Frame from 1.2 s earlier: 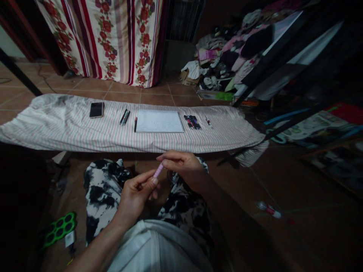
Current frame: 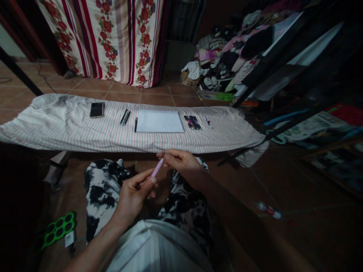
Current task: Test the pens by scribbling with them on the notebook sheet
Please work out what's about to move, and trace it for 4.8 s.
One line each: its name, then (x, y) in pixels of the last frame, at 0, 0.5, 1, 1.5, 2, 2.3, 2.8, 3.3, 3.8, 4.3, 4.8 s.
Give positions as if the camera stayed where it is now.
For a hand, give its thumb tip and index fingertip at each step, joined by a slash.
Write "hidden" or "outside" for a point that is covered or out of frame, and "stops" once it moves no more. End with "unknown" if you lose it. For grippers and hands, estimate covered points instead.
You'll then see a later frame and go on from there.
pink pen: (155, 172) (155, 175) (149, 173) (145, 164) (149, 165) (145, 166) (147, 165) (154, 169) (155, 170) stops
left hand: (159, 179)/(159, 171) (157, 180)/(153, 167) (154, 169)/(156, 163) (145, 164)/(146, 157) (151, 165)/(150, 159) (146, 164)/(145, 161) (152, 164)/(149, 160) (161, 169)/(158, 166) (159, 166)/(155, 165) stops
right hand: (161, 158)/(159, 160) (159, 163)/(158, 163) (160, 160)/(156, 149) (159, 172)/(155, 172) (157, 180)/(156, 177) (161, 175)/(156, 169) (167, 175)/(161, 171) (169, 177)/(164, 174) (175, 182)/(167, 174) (175, 186)/(169, 178) (176, 188)/(168, 177)

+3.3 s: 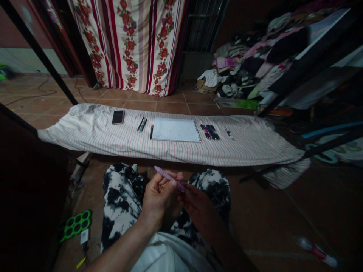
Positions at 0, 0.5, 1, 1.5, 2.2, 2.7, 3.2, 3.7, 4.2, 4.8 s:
pink pen: (170, 179) (171, 180) (172, 184) (173, 183) (174, 181) (174, 182) (176, 184) (174, 183) (175, 184) (185, 183)
left hand: (178, 180)/(174, 177) (175, 177)/(171, 175) (177, 181)/(173, 177) (175, 178)/(172, 175) (166, 173)/(171, 167) (170, 175)/(171, 172) (173, 178)/(172, 174) (175, 179)/(172, 175) (178, 180)/(173, 177) (189, 183)/(185, 176)
right hand: (185, 190)/(180, 185) (192, 196)/(184, 186) (192, 201)/(185, 191) (194, 202)/(184, 190) (199, 196)/(187, 186) (200, 196)/(189, 187) (201, 202)/(189, 188) (198, 197)/(191, 190) (199, 194)/(191, 188) (193, 178)/(185, 177)

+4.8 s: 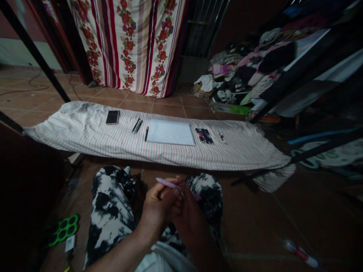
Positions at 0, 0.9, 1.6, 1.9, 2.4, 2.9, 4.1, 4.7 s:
pink pen: (178, 188) (215, 133) (203, 137) (203, 135) (203, 134) (221, 136) hidden (223, 134)
left hand: (181, 189)/(178, 181) (183, 171)/(188, 169) (185, 150)/(189, 146) (185, 151)/(188, 147) (185, 150)/(187, 146) (184, 150)/(188, 146) (182, 150)/(186, 147) (172, 142)/(175, 141)
right hand: (185, 184)/(178, 182) (206, 130)/(204, 132) (196, 137)/(195, 140) unknown

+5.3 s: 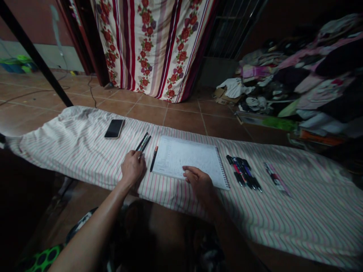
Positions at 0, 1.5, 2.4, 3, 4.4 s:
black pen: (141, 143) (167, 149) (174, 158) (178, 161) (179, 160)
left hand: (142, 156)/(142, 154) (174, 156)/(173, 152) (187, 159)/(187, 157) (189, 163)/(190, 158) (188, 159)/(190, 158)
right hand: (187, 171)/(182, 169) (179, 163)/(176, 160) (197, 161)/(196, 158) (202, 160)/(199, 161) (204, 161)/(201, 160)

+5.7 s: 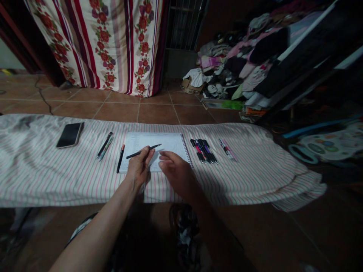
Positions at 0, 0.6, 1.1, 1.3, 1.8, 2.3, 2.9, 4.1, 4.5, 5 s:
black pen: (142, 152) (141, 156) (138, 153) (142, 153) (147, 155) (148, 155) (146, 154) (145, 155) (135, 153) (126, 152)
left hand: (147, 149)/(146, 148) (146, 153)/(144, 151) (143, 150)/(141, 149) (147, 150)/(145, 148) (153, 153)/(153, 149) (151, 154)/(152, 151) (152, 153)/(150, 150) (153, 155)/(152, 153) (142, 152)/(142, 151) (133, 151)/(133, 148)

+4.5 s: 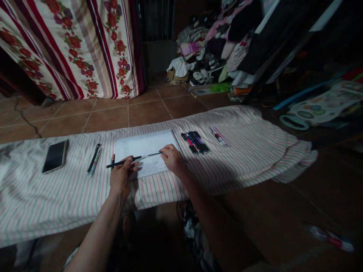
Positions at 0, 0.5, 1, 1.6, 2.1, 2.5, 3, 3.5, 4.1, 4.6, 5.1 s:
black pen: (124, 162) (114, 162) (121, 163) (135, 163) (138, 160) (133, 161) (128, 161) (133, 161) (129, 166) (131, 163) (130, 163)
left hand: (132, 159)/(131, 158) (122, 159)/(121, 157) (127, 160)/(125, 159) (141, 162)/(142, 158) (147, 160)/(147, 160) (141, 159)/(141, 163) (135, 160)/(135, 162) (136, 164)/(136, 158) (130, 167)/(131, 166) (134, 164)/(134, 159) (144, 164)/(143, 162)
right hand: (162, 155)/(159, 152) (162, 154)/(159, 152) (166, 152)/(163, 148) (163, 155)/(160, 152) (151, 163)/(148, 163) (149, 165)/(144, 162) (144, 160)/(144, 158) (146, 154)/(147, 153) (165, 153)/(164, 152) (166, 156)/(164, 156) (165, 155)/(163, 153)

